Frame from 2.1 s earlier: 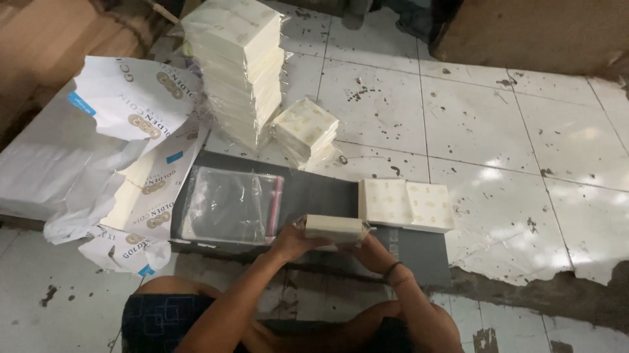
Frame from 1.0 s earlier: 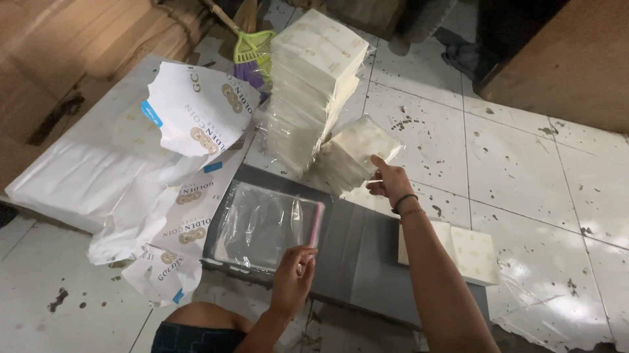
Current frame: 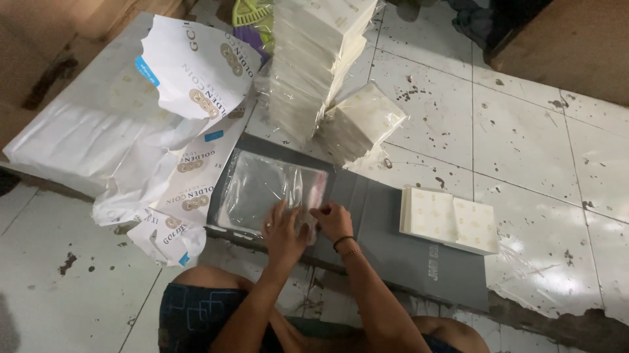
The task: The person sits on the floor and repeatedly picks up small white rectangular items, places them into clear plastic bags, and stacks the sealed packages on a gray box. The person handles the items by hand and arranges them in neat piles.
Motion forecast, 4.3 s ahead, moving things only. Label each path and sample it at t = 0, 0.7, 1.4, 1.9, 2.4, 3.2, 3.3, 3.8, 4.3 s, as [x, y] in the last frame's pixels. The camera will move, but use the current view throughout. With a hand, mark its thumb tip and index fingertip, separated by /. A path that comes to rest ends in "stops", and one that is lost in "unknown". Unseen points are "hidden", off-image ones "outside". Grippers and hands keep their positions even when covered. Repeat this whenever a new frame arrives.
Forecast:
clear plastic bag: [273, 197] [325, 202] [358, 221] [371, 249] [343, 217] [345, 209] stops
left hand: [307, 226]/[300, 209] [318, 230]/[302, 204] [329, 245]/[328, 237] [350, 258]/[349, 251] [315, 221]/[310, 223] [424, 202]/[391, 190] [430, 204]/[391, 189] [432, 196]/[399, 190] [435, 213]/[411, 199]
right hand: [311, 209]/[320, 214] [378, 193]/[373, 188] [380, 259]/[387, 245] [394, 274]/[392, 271] [454, 249]/[454, 247] [432, 234]/[433, 228] [432, 234]/[433, 227] [433, 234]/[433, 223] [434, 234]/[443, 218]

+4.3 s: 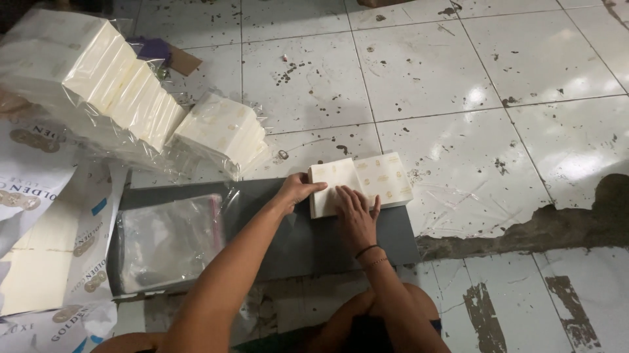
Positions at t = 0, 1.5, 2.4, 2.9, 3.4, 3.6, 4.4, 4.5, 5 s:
clear plastic bag: [206, 227] [206, 227] [206, 227] [206, 227] [206, 227] [206, 227] [206, 227] [206, 227] [242, 237]
stack of cream patterned cards: [333, 186] [339, 230] [338, 226] [341, 229] [340, 239] [331, 256] [304, 305] [305, 308] [342, 298]
left hand: [330, 187]/[314, 181] [343, 242]/[324, 219] [345, 243]/[325, 220] [345, 240]/[328, 219] [338, 244]/[326, 225] [321, 251]/[320, 235] [283, 296]/[292, 281] [273, 290]/[285, 278] [220, 284]/[242, 266]
right hand: [336, 209]/[339, 188] [347, 238]/[359, 213] [356, 251]/[370, 204] [350, 245]/[361, 214] [351, 252]/[354, 226] [341, 262]/[341, 240] [311, 310]/[312, 286] [312, 313]/[313, 289] [351, 308]/[345, 283]

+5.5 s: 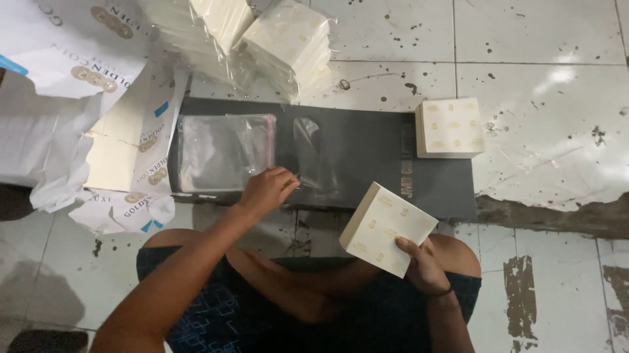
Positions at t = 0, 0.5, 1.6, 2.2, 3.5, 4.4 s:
clear plastic bag: [313, 160] [321, 169] [313, 188] [342, 172] [357, 187] [352, 213]
stack of cream patterned cards: [389, 229] [363, 227] [353, 206] [358, 199] [362, 200] [346, 217]
left hand: [298, 185]/[294, 185] [338, 189]/[335, 186] [351, 213]/[345, 211] [350, 195]/[340, 193] [353, 206]/[339, 194] [353, 205]/[336, 184]
right hand: [400, 239]/[397, 220] [371, 230]/[368, 219] [352, 217]/[360, 205] [364, 207]/[361, 197] [367, 224]/[372, 210] [365, 231]/[363, 229]

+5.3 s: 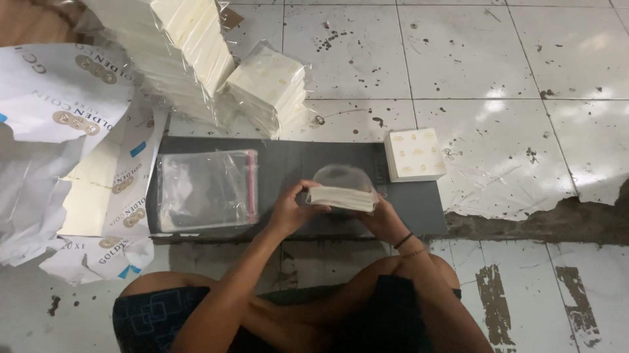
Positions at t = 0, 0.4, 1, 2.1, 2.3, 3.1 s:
clear plastic bag: [342, 191] [343, 196] [336, 195] [331, 186] stops
left hand: [329, 209]/[317, 184] [346, 222]/[326, 181] [329, 201]/[323, 183] [298, 156]/[293, 159] [302, 148]/[299, 151] [296, 151]/[298, 152]
right hand: [351, 211]/[353, 190] [349, 212]/[364, 175] [369, 195]/[367, 189] [361, 163]/[367, 158] [339, 147]/[337, 139] [373, 126]/[375, 121]

